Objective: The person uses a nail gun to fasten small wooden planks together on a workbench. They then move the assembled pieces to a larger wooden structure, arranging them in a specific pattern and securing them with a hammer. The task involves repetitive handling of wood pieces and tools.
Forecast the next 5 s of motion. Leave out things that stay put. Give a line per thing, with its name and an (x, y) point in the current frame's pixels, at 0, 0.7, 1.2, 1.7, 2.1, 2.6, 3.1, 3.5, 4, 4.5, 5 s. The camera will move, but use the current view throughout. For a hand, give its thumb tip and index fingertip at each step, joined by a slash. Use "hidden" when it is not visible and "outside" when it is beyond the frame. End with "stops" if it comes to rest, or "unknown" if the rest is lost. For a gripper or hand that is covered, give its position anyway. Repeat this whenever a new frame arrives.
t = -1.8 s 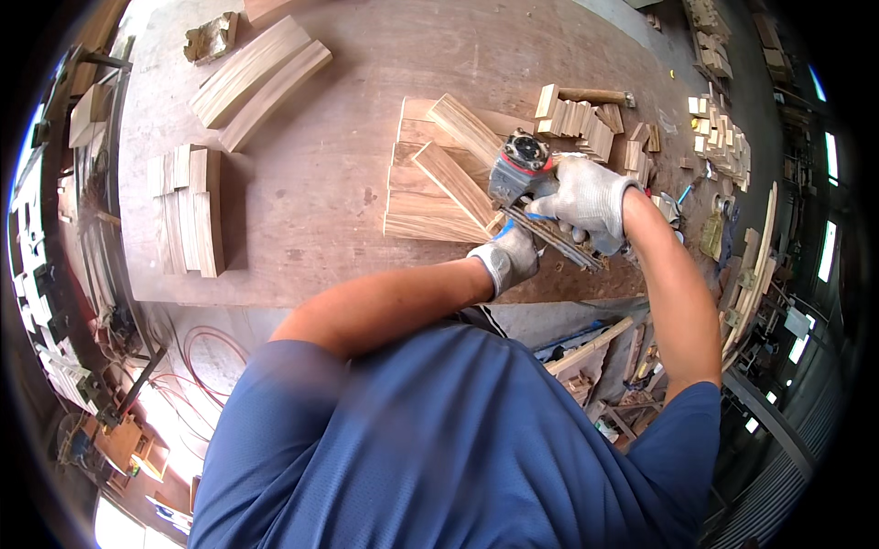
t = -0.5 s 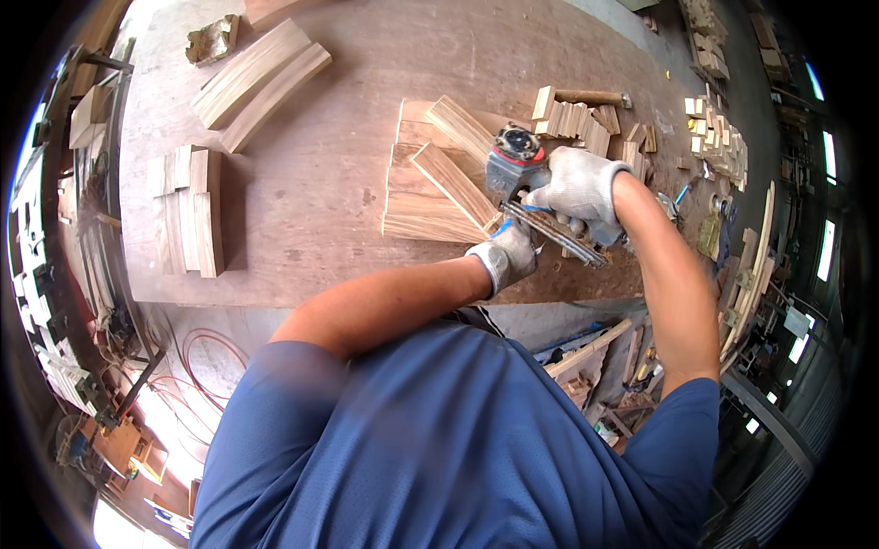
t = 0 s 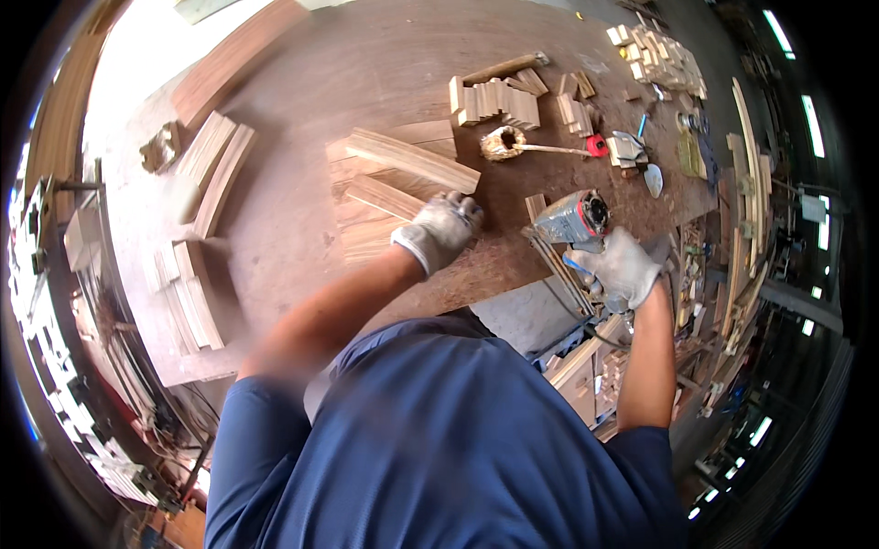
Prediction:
wooden plank with attached end block: (396, 203) (430, 219) (415, 267) (315, 274) (226, 297) (219, 297) (201, 291) (199, 294) (222, 305) stops
long light wooden plank: (413, 161) (413, 161) (413, 161) (413, 161) (413, 161) (413, 161) (413, 161) (413, 161) (413, 161) (398, 182) (431, 193)
small wooden block: (537, 207) (537, 207) (537, 207) (537, 207) (537, 207) (537, 207) (537, 207) (537, 207) (537, 207) (530, 211) (506, 211)
left hand: (466, 228)/(474, 215) (438, 232)/(454, 215) (415, 250)/(411, 208) (342, 225)/(330, 204) (246, 266)/(232, 266) (252, 287)/(245, 267) (237, 289)/(223, 263) (234, 295)/(202, 285) (379, 189)/(379, 149) (378, 194)/(403, 172) (476, 202)/(477, 206)
right hand: (570, 258)/(575, 255) (561, 242)/(582, 221) (489, 281)/(506, 252) (493, 281)/(511, 249) (498, 279)/(514, 245) (500, 281)/(515, 247) (499, 279)/(514, 245) (496, 281)/(509, 247) (506, 255)/(521, 248) (514, 223)/(530, 222) (486, 231)/(476, 223)

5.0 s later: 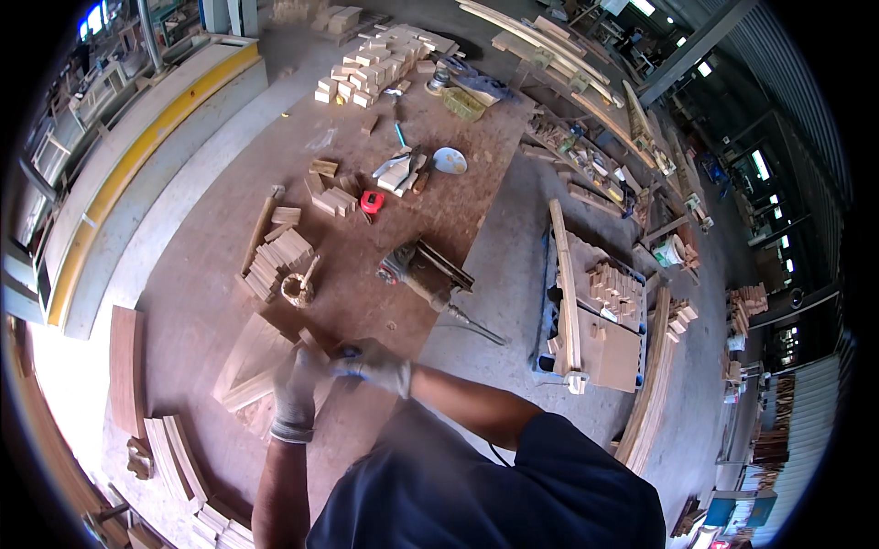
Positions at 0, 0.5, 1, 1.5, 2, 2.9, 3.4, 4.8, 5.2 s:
long light wooden plank: (268, 383) (267, 382) (235, 393) stops
small wooden block: (316, 349) (310, 364) (311, 362) (314, 363) (293, 361) (294, 369) (287, 362) (272, 330) (269, 328)
long glue applicator stick: (310, 270) (310, 270) (310, 270) (310, 270) (310, 270) (302, 280) (307, 280) (330, 260) (338, 256)
left hand: (304, 355)/(315, 352) (309, 368)/(312, 353) (302, 366)/(311, 365) (307, 377)/(315, 378) (310, 367)/(294, 347) (270, 373)/(285, 358) (269, 364)/(283, 349) (269, 339)/(275, 326) (274, 333)/(276, 324)
right hand: (330, 365)/(327, 362) (324, 382)/(326, 377) (334, 368)/(319, 381) (343, 358)/(317, 394) (331, 343)/(333, 352) (296, 288)/(296, 286) (300, 277)/(303, 285) (334, 249)/(329, 259) (344, 243)/(337, 253)

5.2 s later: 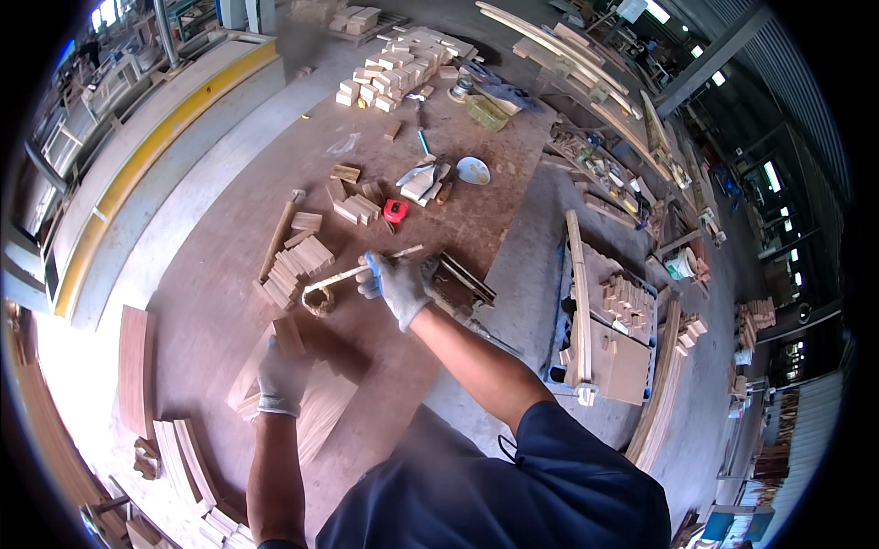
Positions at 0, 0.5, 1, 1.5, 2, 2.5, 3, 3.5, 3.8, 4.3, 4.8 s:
small wooden block: (287, 336) (287, 335) (288, 336) (287, 336) (287, 336) (287, 336) (287, 336) (287, 337) (303, 330) (313, 331) (312, 339)
long glue applicator stick: (364, 269) (366, 270) (367, 270) (364, 270) (365, 270) (366, 269) (366, 270) (366, 269) (371, 265) (354, 300) (351, 305)
left hand: (292, 341)/(293, 332) (291, 340)/(294, 329) (284, 342)/(293, 332) (278, 343)/(290, 331) (271, 342)/(287, 330) (284, 342)/(294, 330) (286, 342)/(294, 332) (290, 342)/(295, 330) (291, 336)/(301, 326) (290, 334)/(312, 319) (314, 344)/(319, 329)
right hand: (368, 254)/(360, 264) (371, 255)/(363, 264) (371, 254)/(363, 265) (369, 256)/(362, 265) (369, 255)/(361, 265) (370, 253)/(362, 264) (371, 255)/(363, 264) (371, 254)/(363, 264) (398, 245)/(383, 254) (384, 270)/(370, 278) (380, 281)/(366, 281)

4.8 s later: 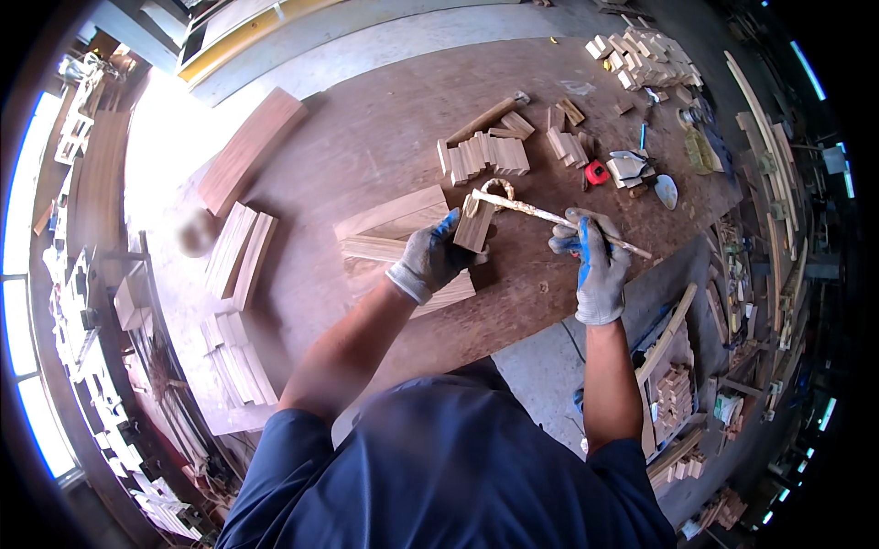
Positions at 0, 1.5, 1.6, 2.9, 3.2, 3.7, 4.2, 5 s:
long light wooden plank: (380, 248) (380, 248) (380, 248) (380, 248) (380, 248) (380, 248) (380, 248) (442, 263)
small wooden block: (474, 224) (464, 222) (463, 222) (453, 206) (455, 204) (451, 204) (428, 246) (409, 268)
long glue applicator stick: (560, 222) (560, 230) (560, 233) (522, 292) (514, 292) (512, 305) (539, 184) (538, 187)
left hand: (477, 229)/(483, 220) (464, 239)/(471, 218) (463, 238)/(470, 217) (447, 206)/(463, 199) (432, 195)/(456, 190) (431, 197)/(455, 196) (432, 255)/(433, 236) (423, 281)/(431, 253)
right hand: (587, 221)/(572, 212) (580, 235)/(567, 224) (580, 238)/(568, 227) (533, 317)/(518, 307) (528, 315)/(511, 305) (532, 315)/(517, 307) (535, 175)/(532, 178) (441, 282)/(451, 262)

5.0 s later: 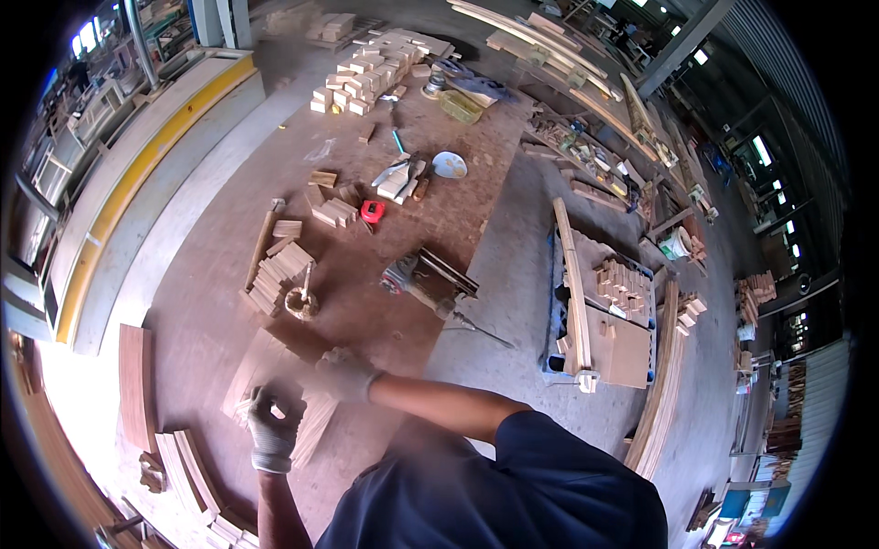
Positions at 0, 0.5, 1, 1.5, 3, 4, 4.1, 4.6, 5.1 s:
grey and red pneumatic nail gun: (426, 280) (426, 280) (426, 280) (426, 280) (426, 280) (402, 341) (397, 354) (390, 367) (385, 366)
small wooden block: (282, 408) (297, 404) (302, 401) (315, 398) (332, 384) stops
left hand: (299, 409)/(287, 385) (310, 410)/(305, 385) (305, 412)/(302, 392) (315, 409)/(311, 385) (330, 393)/(326, 370) stops
right hand: (328, 392)/(324, 372) (347, 392)/(342, 365) (369, 395)/(367, 365) (376, 393)/(372, 362) (393, 346)/(396, 313) (408, 352)/(400, 341) (407, 367)/(400, 359) (405, 381)/(404, 376) (402, 380)/(402, 376)

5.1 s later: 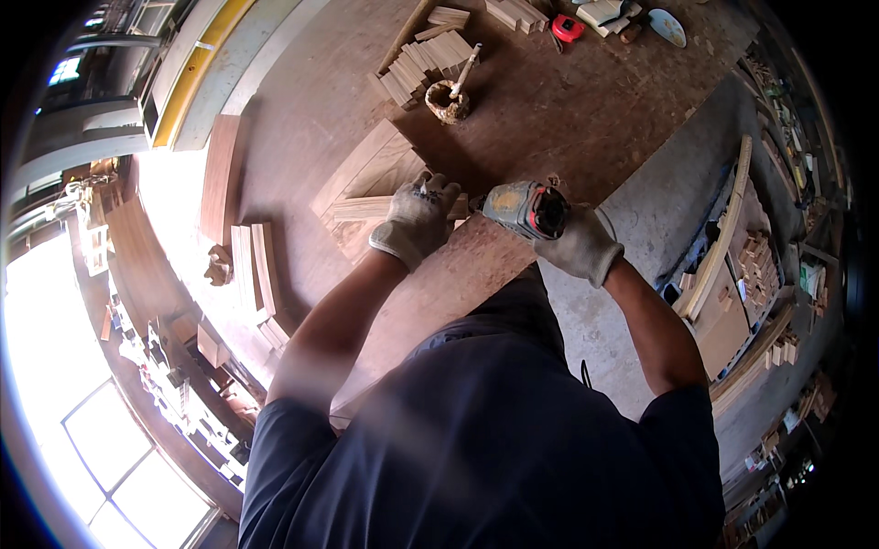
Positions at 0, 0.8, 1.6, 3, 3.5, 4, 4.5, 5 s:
grey and red pneumatic nail gun: (527, 213) (529, 212) (507, 154) (374, 177) (353, 179) (557, 155) (560, 143) (549, 171)
long light wooden plank: (385, 207) (386, 207) (402, 200) (388, 207) (405, 200) (398, 202) (369, 230) (314, 339)
small wooden block: (457, 206) (459, 205) hidden (419, 209) (438, 200) (462, 197) (355, 269) (291, 316)
left hand: (449, 217)/(456, 190) (451, 218)/(457, 190) (488, 189)/(489, 193) (466, 157)/(476, 138) (503, 155)/(520, 144) (460, 200)/(466, 186) (388, 237)/(380, 235) (345, 307)/(318, 307)
right hand: (538, 237)/(540, 232) (540, 236)/(538, 226) (530, 175)/(527, 163) (410, 172)/(428, 159) (390, 179)/(408, 165) (579, 169)/(589, 154) (571, 172)/(576, 127) (501, 235)/(487, 207)

